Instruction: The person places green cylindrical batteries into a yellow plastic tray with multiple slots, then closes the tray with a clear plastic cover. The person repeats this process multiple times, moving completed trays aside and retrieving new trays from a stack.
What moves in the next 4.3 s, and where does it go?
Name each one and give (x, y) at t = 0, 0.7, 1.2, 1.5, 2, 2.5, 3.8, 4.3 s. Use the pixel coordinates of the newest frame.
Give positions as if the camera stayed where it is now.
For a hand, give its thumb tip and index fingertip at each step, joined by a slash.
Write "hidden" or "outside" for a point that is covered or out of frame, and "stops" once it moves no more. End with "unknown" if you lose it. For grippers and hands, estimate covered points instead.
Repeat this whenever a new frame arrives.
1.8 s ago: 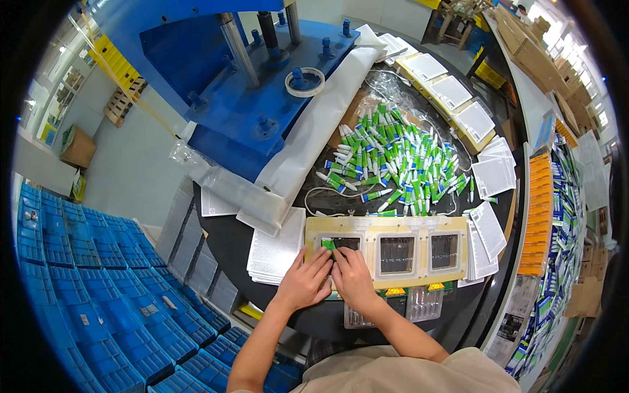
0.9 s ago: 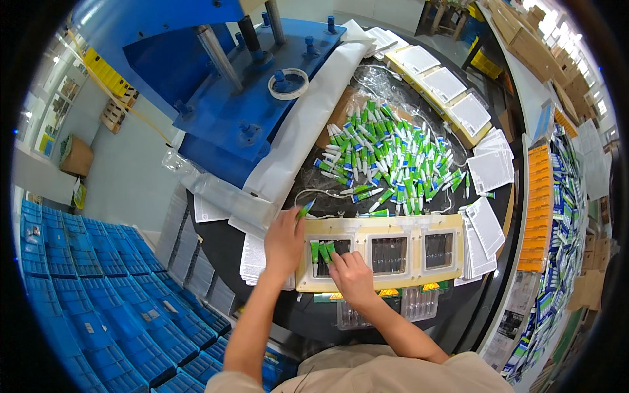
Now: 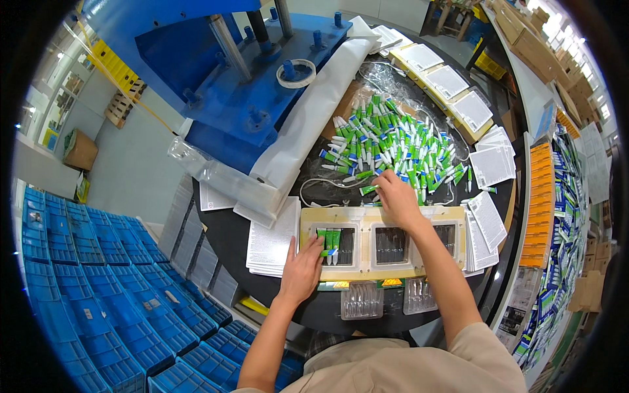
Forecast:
green and white tube: (322, 253) (345, 242) (344, 239) (342, 246) stops
green and white tube: (378, 179) (393, 234) (382, 241) stops
green and white tube: hidden hidden hidden hidden (378, 192) (348, 245) stops
green and white tube: hidden (357, 177) (357, 177) (357, 177) (360, 175) (341, 195) (386, 238) (386, 241)
green and white tube: hidden hidden hidden hidden hidden hidden (421, 252) (408, 245)
left hand: (321, 258)/(323, 243) (346, 257)/(344, 247) (342, 265)/(347, 250) (346, 265)/(343, 247) (352, 187)/(351, 174) (337, 207)/(335, 196) (388, 253)/(377, 254) (382, 260)/(385, 252)
right hand: (379, 193)/(376, 185) (400, 240)/(400, 230) (380, 255)/(382, 245) (375, 257)/(378, 244) (375, 201)/(379, 200) (352, 267)/(346, 254) (420, 258)/(421, 251) (405, 258)/(404, 251)

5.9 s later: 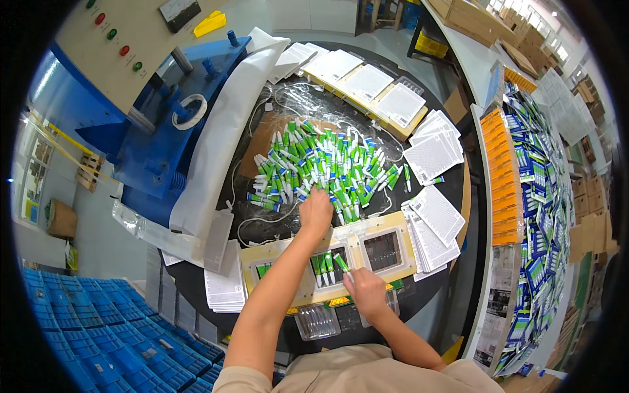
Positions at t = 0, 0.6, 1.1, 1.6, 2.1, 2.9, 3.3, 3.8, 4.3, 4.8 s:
green and white tube: (316, 191) (346, 262) (341, 256) (345, 263) stops
green and white tube: hidden (359, 208) (370, 251) stops
green and white tube: hidden hidden hidden (376, 208) (377, 251) stops
green and white tube: hidden hidden hidden (326, 191) (365, 263) (379, 243) (384, 251) stops
green and white tube: hidden hidden hidden hidden hidden hidden (376, 173) (407, 244) (391, 241) (390, 240)
left hand: (324, 202)/(322, 200) (352, 278)/(352, 273) (348, 278)/(345, 266) (336, 197)/(324, 198) (364, 264)/(360, 254) (385, 270)/(380, 252) (369, 241)/(365, 227) (380, 220)/(376, 208) (385, 270)/(386, 246) (383, 277)/(381, 248)
right hand: (344, 276)/(352, 277) (358, 213)/(362, 211) (367, 257)/(372, 250) (374, 222)/(374, 212) (381, 228)/(375, 219) (389, 261)/(386, 246) (375, 192)/(374, 189) (408, 252)/(407, 238) (390, 261)/(391, 246) (397, 257)/(393, 243)

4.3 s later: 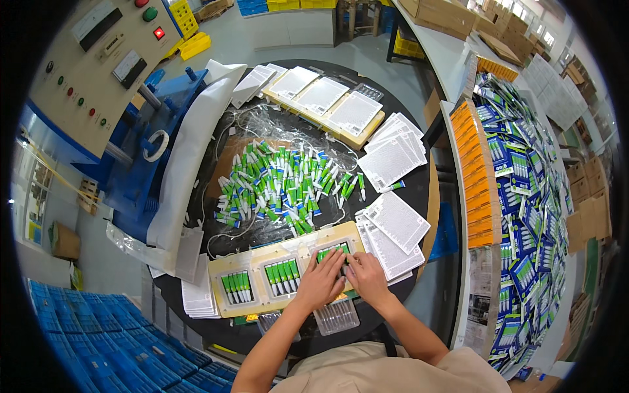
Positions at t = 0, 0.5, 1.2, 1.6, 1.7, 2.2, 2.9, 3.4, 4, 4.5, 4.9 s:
white printed backing card: (398, 221) (398, 221) (313, 262) (292, 277) (294, 276) (291, 275) (287, 279) stops
white printed backing card: hidden hidden (205, 278) (209, 277) (207, 280) (208, 283) (245, 292) (238, 285) stops
white printed backing card: hidden hidden (395, 241) (395, 241) (395, 241) (395, 241) (394, 241) (393, 239) (346, 261) (338, 264) (338, 264)
left hand: (344, 280)/(343, 256) (344, 286)/(339, 258) (209, 288)/(188, 268) (203, 275)/(199, 266) (202, 275)/(198, 267) (221, 310)/(215, 300) (278, 318)/(265, 302) (248, 307)/(253, 288) (269, 314)/(259, 290) (304, 283)/(293, 258) (309, 277)/(294, 252)
right hand: (349, 270)/(348, 256) (357, 267)/(351, 253) (346, 273)/(332, 261) (308, 297)/(299, 280) (311, 298)/(301, 279) (311, 310)/(297, 283) (401, 265)/(394, 249) (402, 267)/(396, 255) (345, 292)/(340, 277) (320, 271)/(319, 243) (316, 267)/(317, 242)

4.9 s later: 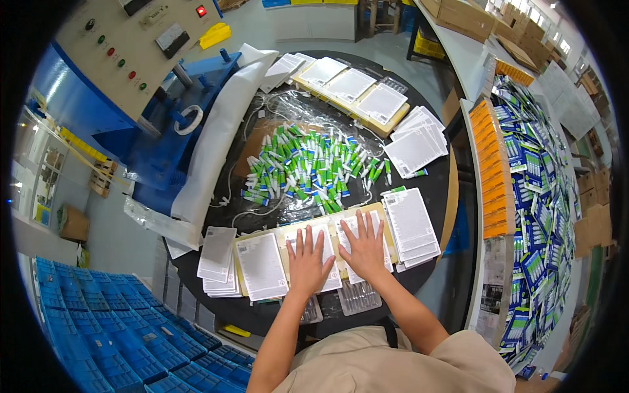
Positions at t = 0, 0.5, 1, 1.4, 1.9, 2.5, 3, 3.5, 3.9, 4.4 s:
round black turntable: (284, 179) (284, 179) (284, 179) (292, 169) (286, 180) (286, 160) (286, 167) stops
sealed blister pack of tubes: (351, 84) (351, 84) (351, 84) (351, 84) (351, 84) (346, 230) (365, 226) (358, 210) (444, 259) hidden
sealed blister pack of tubes: (382, 102) (382, 102) (382, 102) (382, 102) (382, 102) (382, 102) (277, 258) (250, 234) (432, 254) hidden
sealed blister pack of tubes: (322, 72) (322, 72) (322, 72) (322, 72) (322, 72) (322, 72) (373, 217) (364, 205) (473, 236) hidden
left hand: (333, 258)/(319, 232) (287, 262)/(268, 241) (239, 251)/(221, 236) (217, 326)/(222, 317) (246, 338)/(256, 328) (208, 310)/(222, 295) (279, 291)/(264, 273) (262, 264)/(261, 248) (312, 294)/(309, 279) (234, 305)/(234, 305)

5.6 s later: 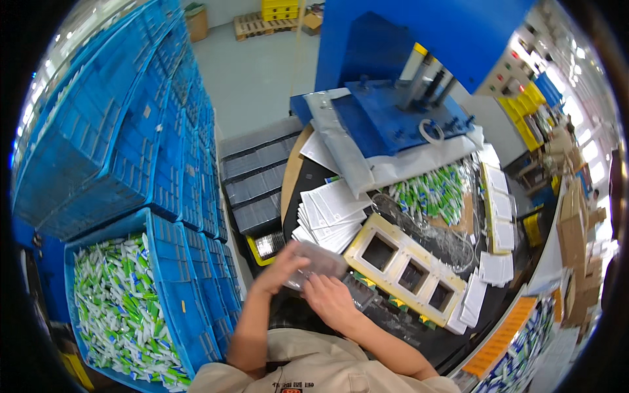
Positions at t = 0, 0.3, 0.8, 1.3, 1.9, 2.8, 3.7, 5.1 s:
stack of clear blister trays: (316, 265) (378, 325) (385, 342) (336, 304) (350, 296) stops
stack of clear blister trays: hidden hidden (381, 361) (387, 330) (388, 320) stops
clear blister tray: hidden hidden hidden hidden hidden (347, 291) (385, 292) (378, 252)
clear blister tray: hidden hidden hidden hidden hidden hidden (384, 319) (438, 299)
left hand: (304, 262)/(303, 245) (361, 341)/(370, 317) (367, 351)/(380, 328) (322, 310)/(317, 287) (344, 317)/(349, 294) (333, 308)/(334, 304) (360, 297)/(364, 294) (395, 204)/(396, 183)
right hand: (305, 302)/(308, 290) (357, 346)/(365, 343) (373, 356)/(375, 354) (375, 348)/(377, 347) (379, 336)/(382, 332) (399, 292)/(400, 288) (375, 333)/(377, 329) (426, 209)/(436, 199)

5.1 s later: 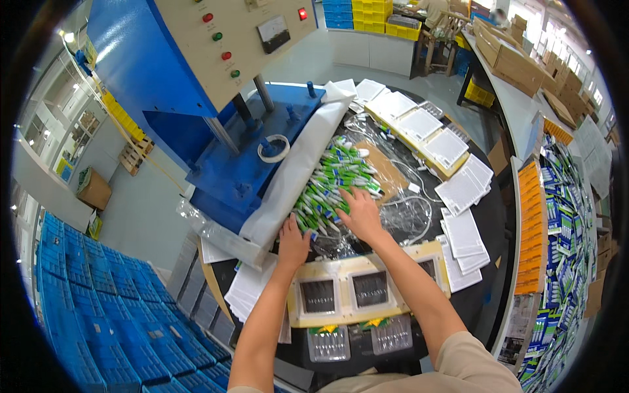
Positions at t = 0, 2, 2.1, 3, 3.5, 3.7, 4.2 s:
green and white tube: hidden (313, 251) (312, 251) (316, 296) stops
green and white tube: hidden hidden hidden (325, 251) (339, 292) (327, 289) (320, 289)
green and white tube: hidden hidden hidden (298, 240) (290, 289) (291, 302) (325, 304)
left hand: (310, 232)/(295, 214) (316, 316)/(323, 304) (314, 315)/(320, 303) (305, 245)/(298, 241) (292, 290)/(292, 283) (291, 305)/(289, 298) (324, 315)/(323, 307)
right hand: (338, 213)/(339, 194) (321, 238)/(327, 234) (323, 239)/(328, 234) (333, 251)/(335, 245) (340, 297)/(340, 287) (337, 302)/(333, 293) (337, 273)/(333, 265)

